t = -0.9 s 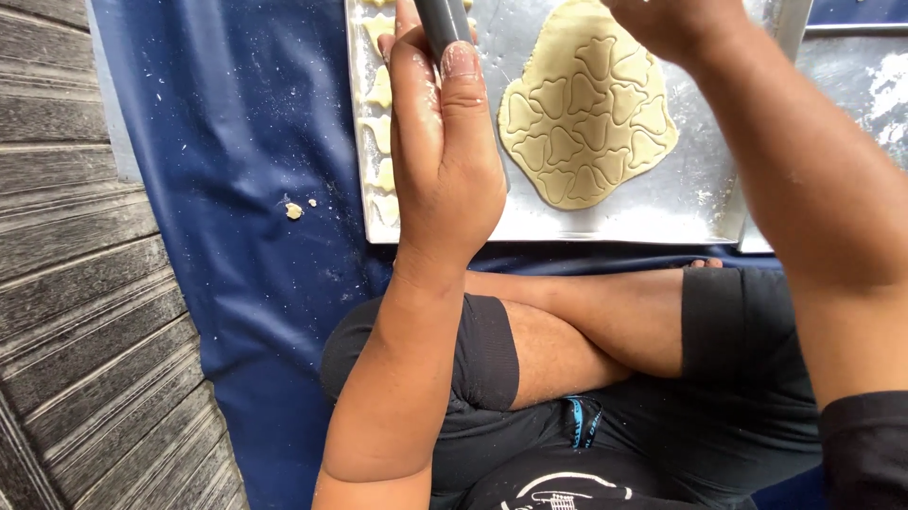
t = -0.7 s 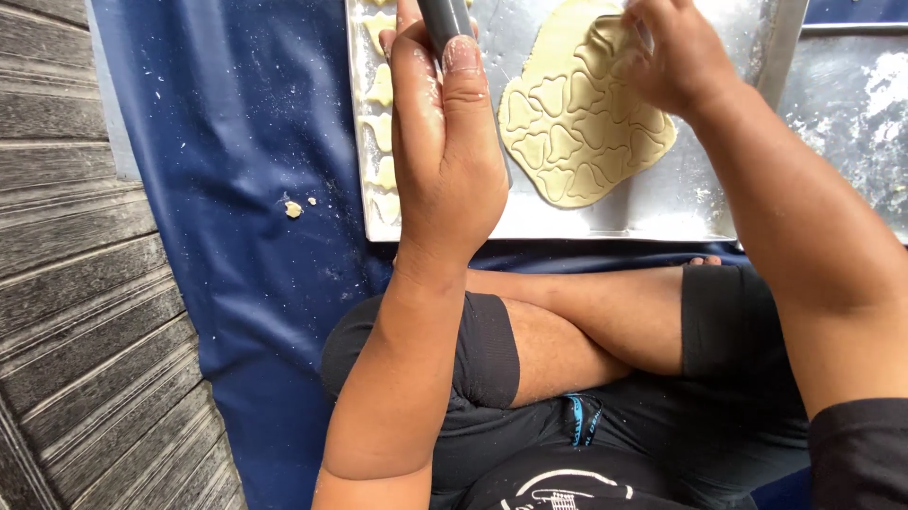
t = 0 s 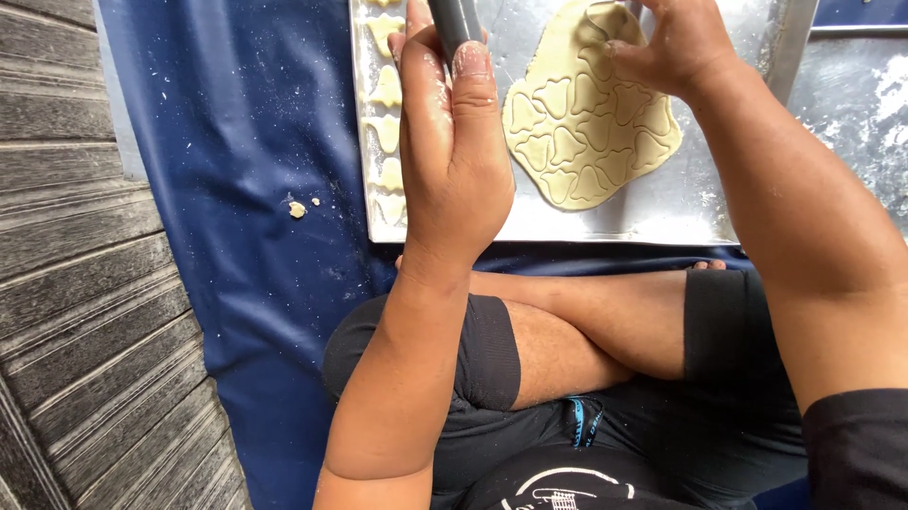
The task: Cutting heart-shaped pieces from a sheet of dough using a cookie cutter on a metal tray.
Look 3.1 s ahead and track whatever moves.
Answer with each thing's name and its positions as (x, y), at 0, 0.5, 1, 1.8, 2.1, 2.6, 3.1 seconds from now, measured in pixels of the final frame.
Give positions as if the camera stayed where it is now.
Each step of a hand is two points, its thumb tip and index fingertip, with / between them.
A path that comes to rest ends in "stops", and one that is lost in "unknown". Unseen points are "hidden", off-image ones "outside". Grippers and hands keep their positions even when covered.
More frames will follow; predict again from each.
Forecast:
gray rolling pin: (458, 34) (453, 31) (445, 32) (446, 17) stops
metal cookie cutter: (606, 27) (621, 16) (654, 26) (612, 28) (612, 30) (593, 22) (590, 20)
right hand: (614, 55)/(614, 2) (622, 43)/outside (667, 38)/(685, 1) (640, 47)/(641, 2) (608, 53)/(615, 5) (580, 51)/outside (625, 12)/outside

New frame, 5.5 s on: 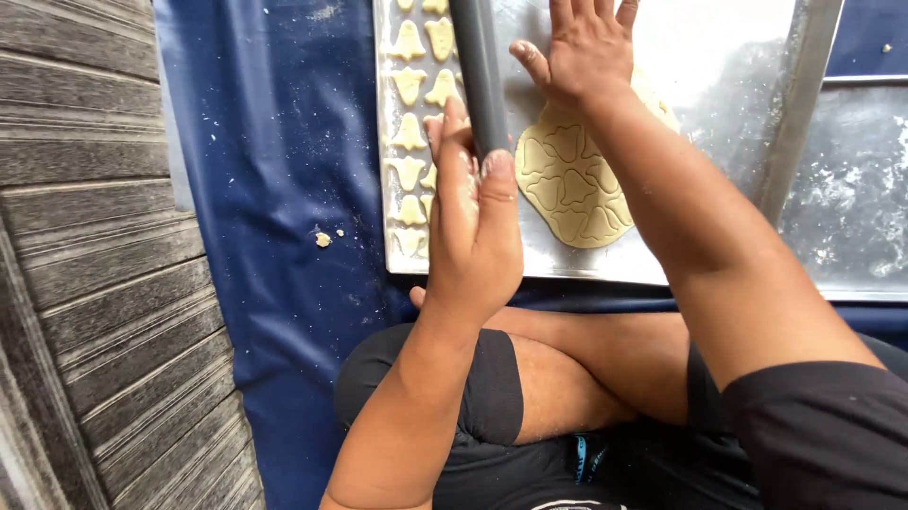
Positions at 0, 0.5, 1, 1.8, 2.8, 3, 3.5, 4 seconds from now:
gray rolling pin: (482, 92) (605, 92) (617, 89) (608, 87) (603, 65) (602, 75) (608, 85) (603, 65)
left hand: (501, 166)/(506, 135) (553, 135)/(545, 120) (566, 109)/(565, 82) (578, 93)/(554, 31) (573, 40)/outside (575, 63)/(556, 4) (579, 90)/(559, 29) (578, 38)/outside
right hand: (511, 39)/outside (665, 97)/(662, 22) (665, 95)/(657, 72) (632, 92)/(652, 40) (633, 30)/outside (631, 58)/(654, 10) (631, 92)/(653, 46) (628, 43)/(652, 3)

